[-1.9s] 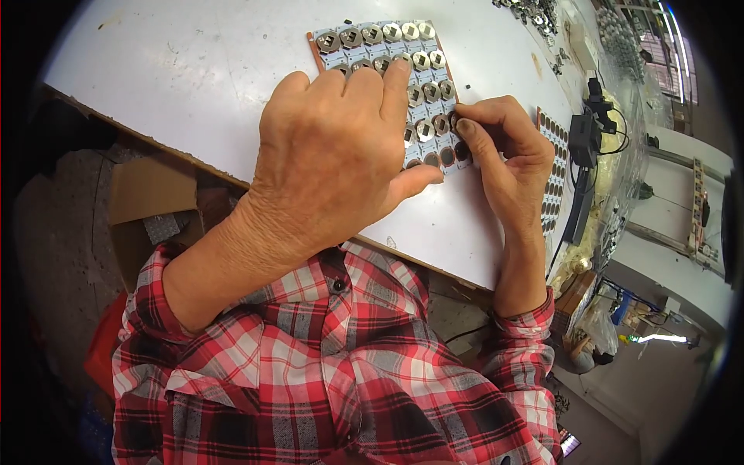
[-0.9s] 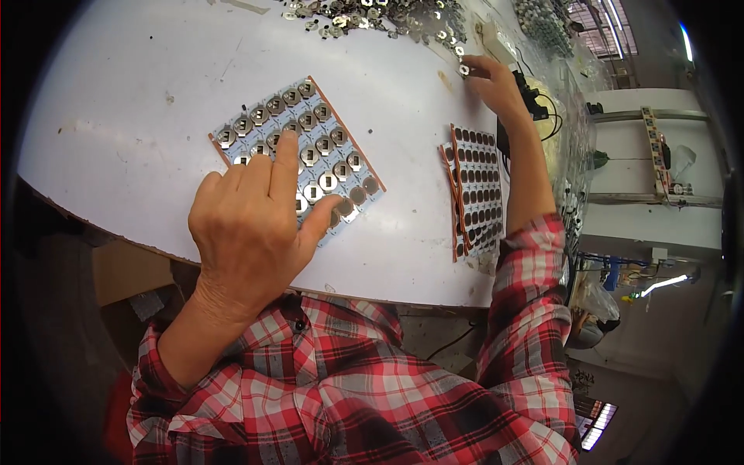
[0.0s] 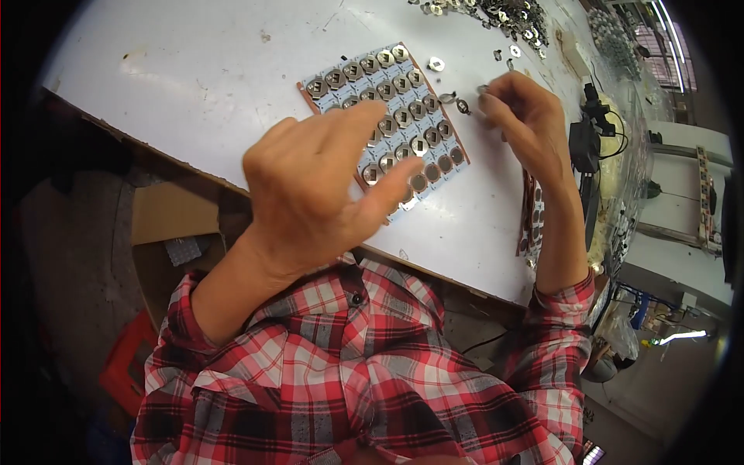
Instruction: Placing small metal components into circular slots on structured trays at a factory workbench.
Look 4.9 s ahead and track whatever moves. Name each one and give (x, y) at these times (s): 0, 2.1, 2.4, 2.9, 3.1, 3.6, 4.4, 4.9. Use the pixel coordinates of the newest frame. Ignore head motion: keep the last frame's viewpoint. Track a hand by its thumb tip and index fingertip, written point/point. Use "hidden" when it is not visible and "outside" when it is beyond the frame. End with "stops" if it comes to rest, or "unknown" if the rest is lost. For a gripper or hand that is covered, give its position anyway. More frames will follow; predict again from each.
round metal clip: hidden (453, 196) (392, 196) (396, 199) (395, 201) (398, 196) (395, 195) (385, 199)
left hand: (402, 162)/(385, 116) (376, 160)/(354, 81) (370, 165)/(355, 87) (373, 170)/(355, 88) (374, 168)/(355, 87) (373, 171)/(356, 87) (367, 170)/(354, 84) (362, 164)/(387, 83)
right hand: (482, 103)/(485, 100) (463, 193)/(457, 181) (409, 194)/(403, 182) (421, 201)/(409, 188) (420, 201)/(407, 187) (414, 196)/(411, 180) (415, 193)/(411, 170) (398, 211)/(400, 190)

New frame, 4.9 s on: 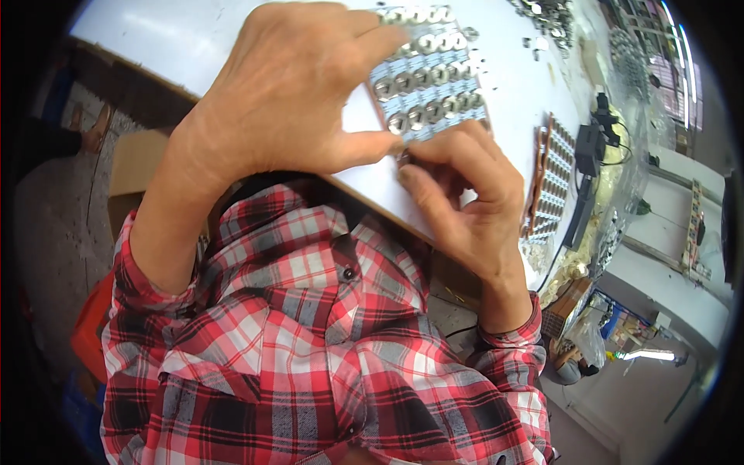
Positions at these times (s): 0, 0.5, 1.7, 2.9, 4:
round metal clip: hidden (498, 79) (433, 145) stops
left hand: (385, 115)/(435, 33) (375, 121)/(420, 36) (403, 124)/(396, 32) (391, 120)/(385, 36) (381, 127)/(393, 46)
right hand: (412, 173)/(420, 150) (510, 87)/(501, 76) (443, 154)/(441, 141) (458, 142)/(461, 119) (489, 108)/(485, 83)

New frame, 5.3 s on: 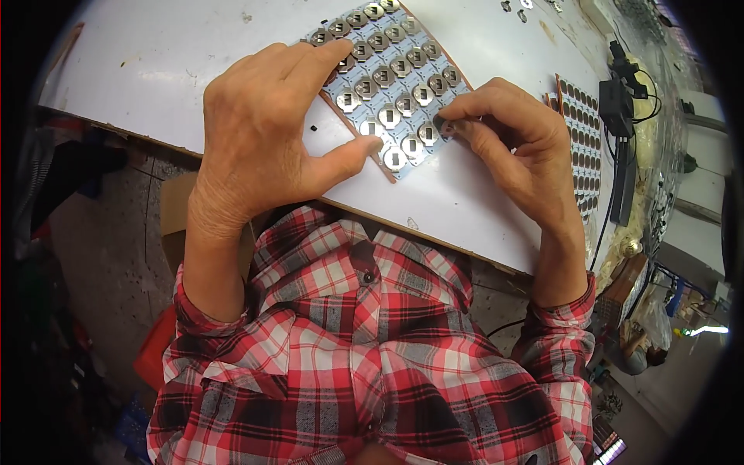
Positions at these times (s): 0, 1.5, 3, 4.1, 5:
blue circuit tray filled with metal clips: (388, 81) (381, 81) (377, 70) (389, 74) (391, 78)
round metal clip: hidden hidden hidden (490, 58) (493, 81)
left hand: (354, 134)/(359, 45) (371, 131)/(364, 42) (376, 130)/(346, 51) (384, 93)/(351, 48) (380, 97)/(350, 49)
right hand: (468, 124)/(453, 111) (465, 125)/(462, 110) (460, 132)/(448, 113) (503, 61)/(492, 54) (503, 80)/(496, 66)

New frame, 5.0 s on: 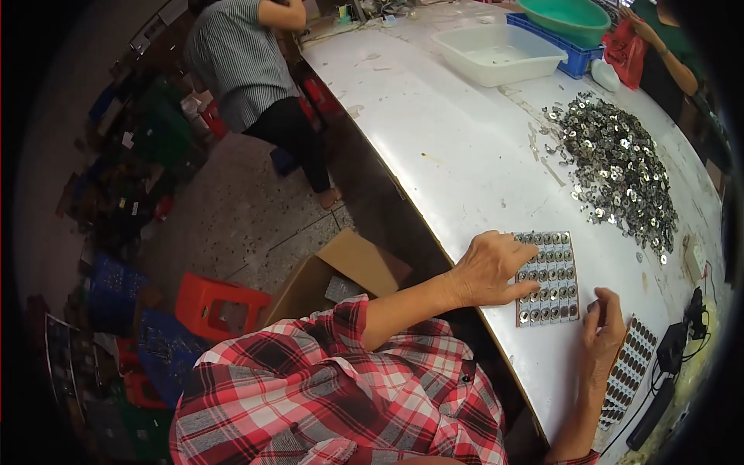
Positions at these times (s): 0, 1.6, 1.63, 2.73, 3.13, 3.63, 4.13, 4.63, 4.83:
round metal clip: (594, 306) (560, 307) (561, 308) hidden hidden hidden hidden hidden hidden
left hand: (533, 286)/(534, 252) (530, 294)/(525, 255) (529, 294)/(525, 254) (430, 261)/(435, 274) (387, 297)/(393, 306) (404, 301)/(405, 309) (406, 304)/(406, 311) (384, 364)/(378, 364) (390, 355)/(385, 354)
right hand: (600, 306)/(600, 296) (564, 313)/(564, 303) (564, 312)/(564, 301) (596, 283)/(594, 284) (601, 279)/(598, 279) (606, 282)/(604, 279) (616, 281)/(617, 274) (610, 279)/(613, 277) (607, 273)/(608, 270)

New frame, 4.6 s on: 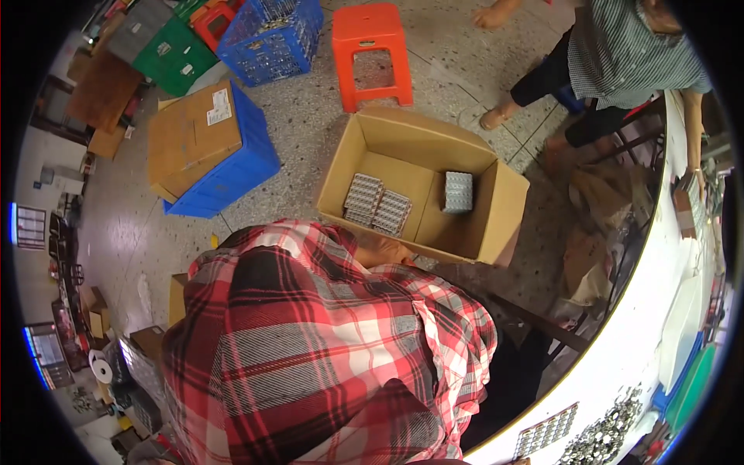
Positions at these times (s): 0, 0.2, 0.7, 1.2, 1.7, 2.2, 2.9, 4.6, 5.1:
left hand: (397, 263)/(393, 255) (407, 264)/(404, 256) (396, 255)/(397, 255) (491, 269)/(486, 263) (493, 311)/(488, 311) (497, 322)/(493, 319) (534, 393)/(537, 392) (514, 426)/(538, 431) (513, 427)/(538, 433)
right hand: (522, 459)/(520, 458) (526, 455)/(525, 453) (521, 450)/(519, 448) (511, 450)/(513, 448) (507, 450)/(510, 448) (513, 447)/(516, 444) (519, 455)/(521, 451) (511, 457)/(516, 452) (512, 452)/(516, 448)

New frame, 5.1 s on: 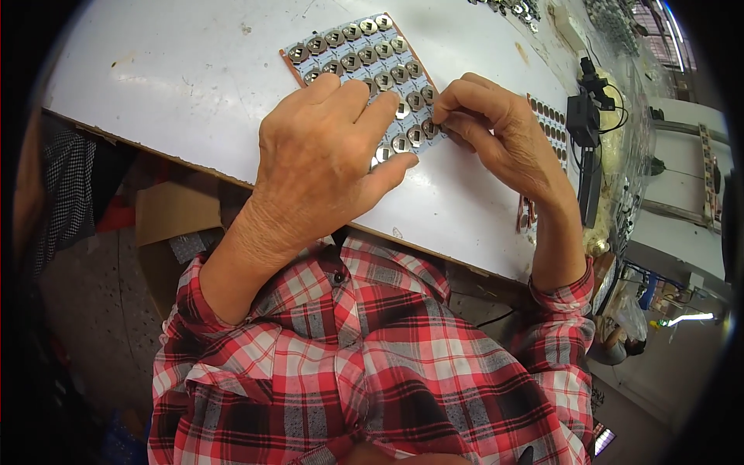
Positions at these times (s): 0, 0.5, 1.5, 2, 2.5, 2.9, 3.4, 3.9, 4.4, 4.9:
blue circuit tray filled with metal clips: (365, 88) (367, 91) (369, 93) (370, 93) (379, 90) (376, 109) (385, 101) (386, 110) (372, 115) (356, 123)
stack of empty circuit trays: (548, 145) (548, 145) (548, 145) (548, 145) (548, 145) (548, 145) (548, 145) (533, 162) (504, 135) (490, 103)
left hand: (390, 158)/(395, 101) (391, 156)/(387, 108) (389, 160)/(390, 106) (387, 161)/(386, 106) (388, 162)/(377, 122) (405, 170)/(389, 136) (401, 159)/(383, 123) (358, 176)/(352, 88) (337, 187)/(322, 102) (327, 142)/(282, 36)
right hand: (453, 117)/(443, 113) (450, 122)/(446, 109) (507, 100)/(503, 88) (449, 131)/(447, 119) (489, 93)/(488, 83) (489, 105)/(486, 96) (484, 101)/(484, 93) (563, 181)/(567, 175) (539, 176)/(545, 166) (529, 155)/(533, 147)

